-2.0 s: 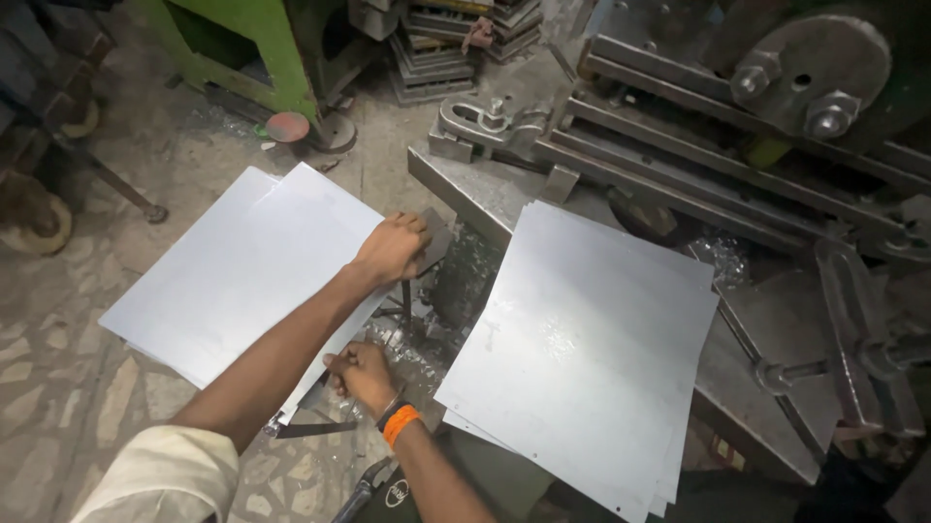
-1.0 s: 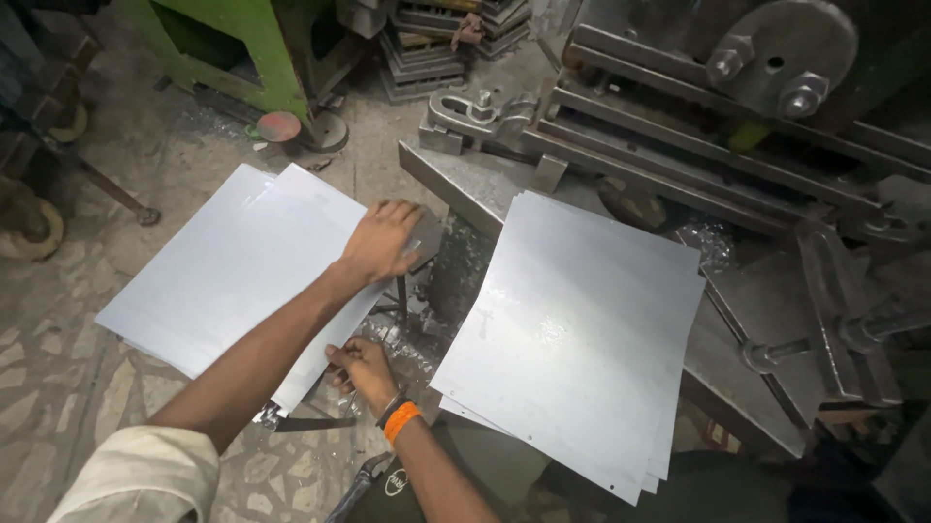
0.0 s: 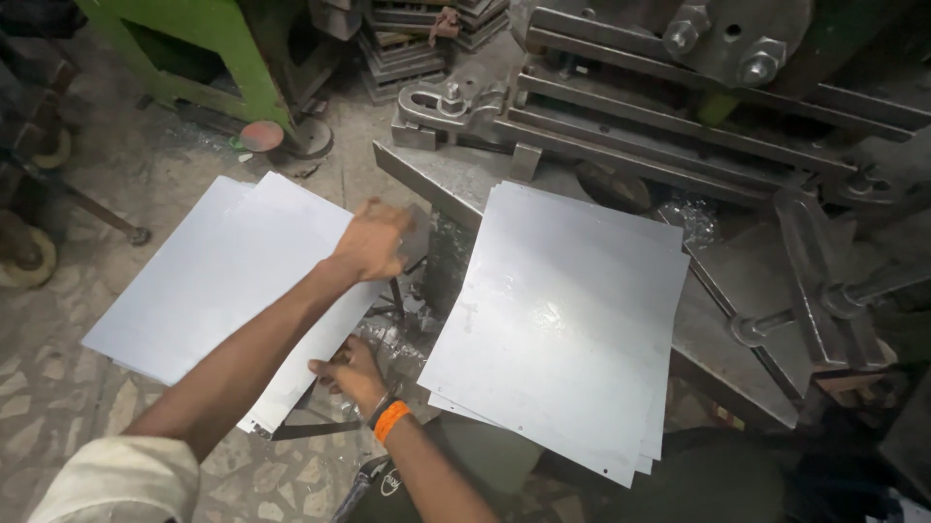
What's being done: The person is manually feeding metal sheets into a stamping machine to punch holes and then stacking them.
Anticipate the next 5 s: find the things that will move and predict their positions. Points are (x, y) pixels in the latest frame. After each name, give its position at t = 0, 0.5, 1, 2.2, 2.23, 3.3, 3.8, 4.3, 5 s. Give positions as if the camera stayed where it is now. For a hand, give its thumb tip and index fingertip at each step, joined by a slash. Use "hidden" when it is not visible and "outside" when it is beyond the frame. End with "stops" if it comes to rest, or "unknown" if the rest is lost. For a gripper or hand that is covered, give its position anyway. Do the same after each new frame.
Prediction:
grey metal sheet: (268, 291) (269, 346) (415, 301) (635, 227) (635, 227) (633, 235) (548, 314) (585, 300) (632, 227)
left hand: (404, 259)/(407, 227) (309, 324)/(267, 294) (324, 280)/(316, 305) (580, 194)/(566, 179) (580, 195)/(566, 180) (587, 193)/(569, 172) (458, 268)/(491, 274) (500, 282)/(507, 279) (578, 190)/(562, 176)
right hand: (309, 366)/(327, 351) (313, 388)/(313, 388) (522, 330)/(546, 304) (748, 279)/(749, 258) (746, 281)/(748, 259) (735, 286)/(730, 264) (661, 287)/(660, 230) (703, 342)/(736, 315) (737, 289)/(733, 267)

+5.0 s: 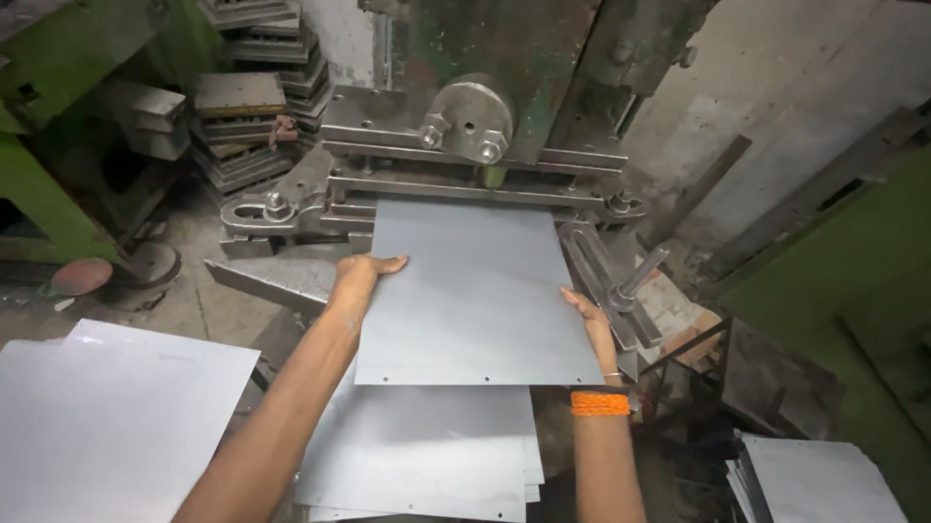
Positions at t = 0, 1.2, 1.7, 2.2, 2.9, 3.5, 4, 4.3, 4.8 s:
grey metal sheet: (470, 283) (470, 280) (428, 378) (432, 398) stops
grey metal sheet: (119, 433) (119, 433) (119, 433) (119, 433) (90, 478) (102, 480) (137, 502) (92, 500) (197, 456)
left hand: (405, 268)/(393, 258) (409, 256)/(399, 245) (373, 351)/(318, 309) (111, 335)/(23, 309) (273, 382)/(266, 371) (270, 381)/(274, 374) (83, 468)/(31, 445) (42, 508)/outside (97, 464)/(89, 451)
right hand: (568, 310)/(561, 292) (572, 287)/(564, 274) (502, 391)/(548, 334) (200, 514)/(233, 469) outside/(209, 521) outside outside/(206, 507) outside/(174, 497) (278, 454)/(279, 398)

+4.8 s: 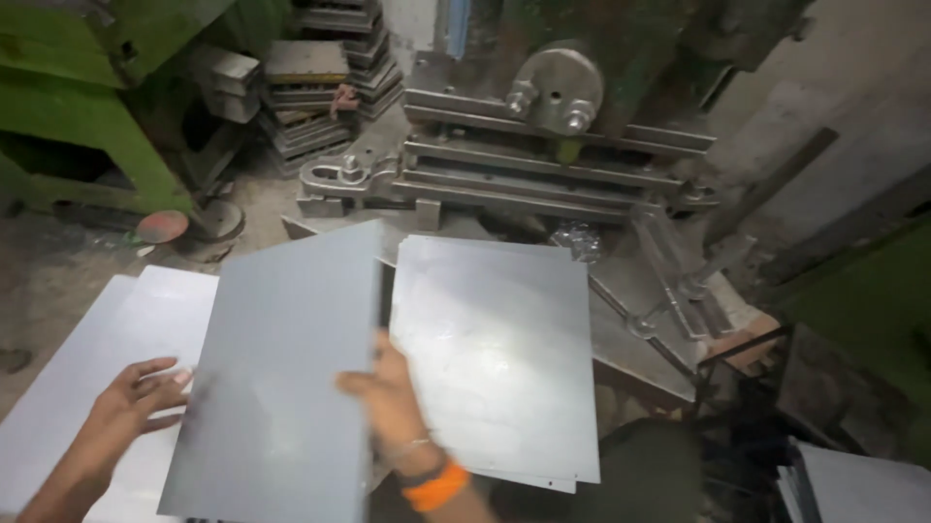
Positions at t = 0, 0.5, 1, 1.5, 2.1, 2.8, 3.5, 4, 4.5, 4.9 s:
grey metal sheet: (284, 378) (522, 274) (527, 250) (531, 251) (528, 246) (526, 254) (477, 381) (511, 266) (514, 252) (523, 257)
left hand: (181, 379)/(173, 368) (429, 274)/(426, 259) (457, 235)/(450, 223) (461, 237)/(455, 225) (455, 230)/(450, 219) (431, 230)/(454, 235) (358, 342)/(379, 331) (387, 266)/(401, 255) (450, 234)/(444, 218) (463, 239)/(453, 224)
right hand: (348, 389)/(348, 337) (604, 300)/(612, 277) (623, 271)/(616, 263) (631, 271)/(623, 271) (621, 276)/(615, 260) (609, 266)/(614, 250) (528, 306)/(550, 248) (614, 280)/(613, 270) (617, 249)/(612, 243) (623, 257)/(615, 254)

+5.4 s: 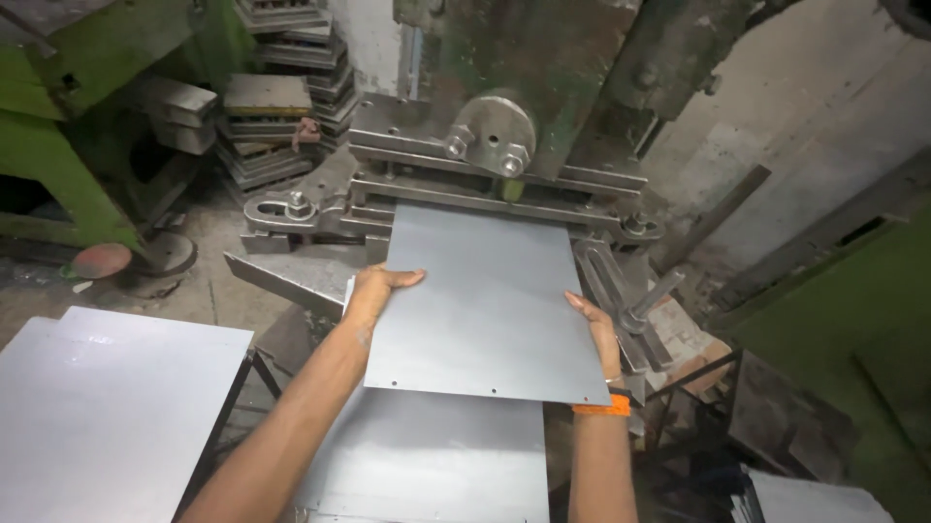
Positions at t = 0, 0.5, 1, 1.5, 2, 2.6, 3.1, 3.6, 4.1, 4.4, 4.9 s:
grey metal sheet: (484, 295) (485, 299) (485, 308) (429, 395) (448, 392) stops
grey metal sheet: (119, 418) (119, 418) (119, 418) (119, 418) (100, 443) (98, 456) (110, 431) (113, 434) (112, 433) (109, 446) (128, 449)
left hand: (424, 286)/(415, 266) (425, 283)/(415, 263) (420, 293)/(410, 276) (339, 348)/(294, 321) (178, 433)/(133, 403) (269, 373)/(262, 345) (266, 333)/(267, 330) (268, 331)/(269, 332) (267, 329)/(269, 329) (280, 343)/(278, 315) (149, 448)/(104, 439)
right hand: (579, 295)/(572, 290) (578, 291)/(571, 287) (574, 329)/(566, 313) (480, 380)/(509, 343) (209, 512)/(244, 473) (215, 515)/(214, 502) (227, 486)/(230, 472) (238, 453)/(240, 449) (238, 454)/(240, 450) (231, 463)/(245, 444) (172, 518)/(237, 441)

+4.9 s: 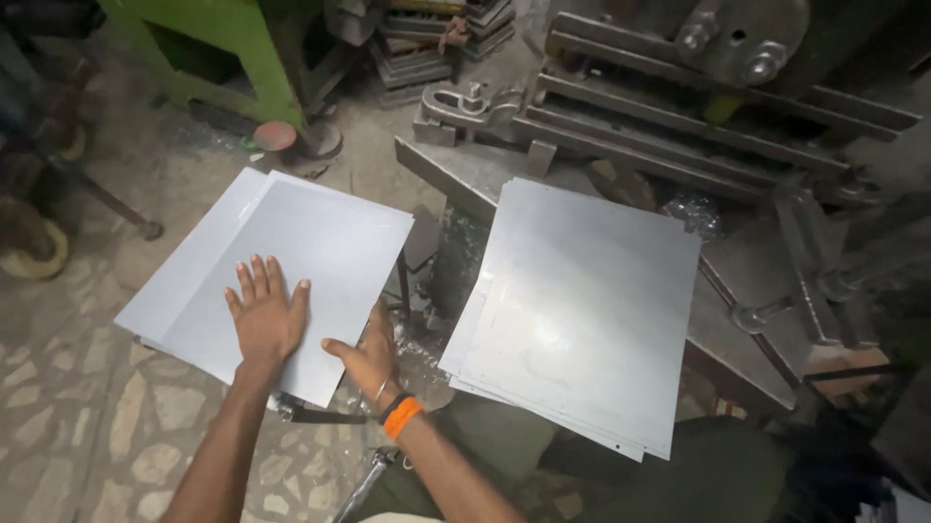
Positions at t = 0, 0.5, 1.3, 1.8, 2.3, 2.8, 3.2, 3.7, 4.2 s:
grey metal sheet: (295, 276) (458, 278) (663, 235) (658, 231) (656, 230) (651, 240) (609, 283) (578, 338) (640, 224)
left hand: (305, 282)/(271, 265) (357, 265)/(345, 232) (574, 198)/(565, 180) (584, 194)/(572, 175) (582, 190)/(574, 173) (587, 196)/(571, 176) (480, 197)/(544, 220) (508, 313)/(515, 296) (575, 173)/(561, 166)
right hand: (320, 342)/(373, 297) (534, 308)/(570, 279) (745, 294)/(746, 268) (753, 291)/(747, 282) (761, 286)/(747, 282) (749, 288)/(742, 276) (697, 314)/(714, 296) (600, 300)/(648, 233) (734, 267)/(735, 250)

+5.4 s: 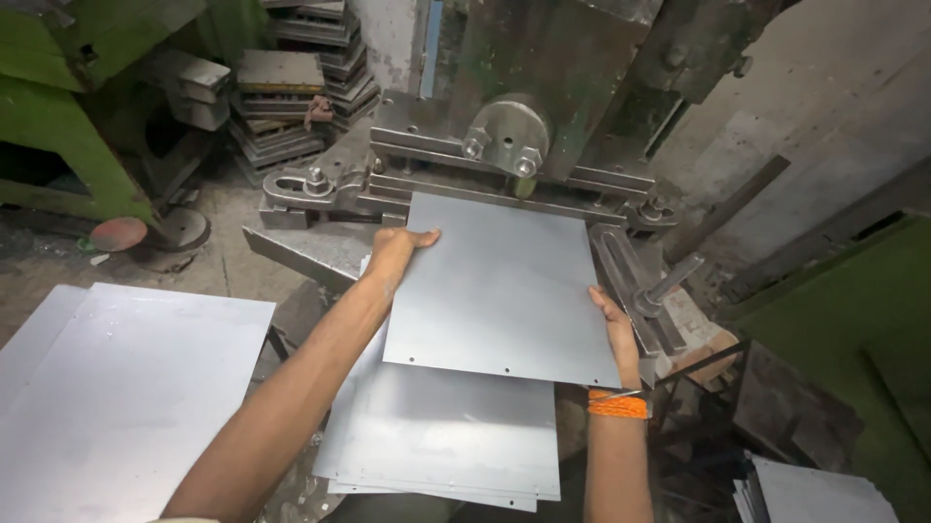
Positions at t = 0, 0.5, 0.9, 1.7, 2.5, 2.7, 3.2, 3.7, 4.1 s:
grey metal sheet: (499, 283) (489, 320) (456, 439) stops
grey metal sheet: (138, 400) (138, 400) (138, 400) (141, 421) (275, 375) (424, 352) (500, 281) (504, 277) (502, 289)
left hand: (442, 242)/(428, 236) (429, 290)/(409, 265) (370, 311)/(337, 280) (277, 310)/(275, 277) (172, 365)/(159, 364) (343, 356)/(343, 321) (429, 272)/(421, 255) stops
right hand: (595, 299)/(591, 287) (569, 337)/(594, 309) (472, 381)/(494, 325) (218, 469)/(248, 453) (359, 400)/(401, 353) (519, 367)/(528, 346) (584, 303)/(581, 289) (592, 331)/(586, 302) (603, 313)/(593, 296)

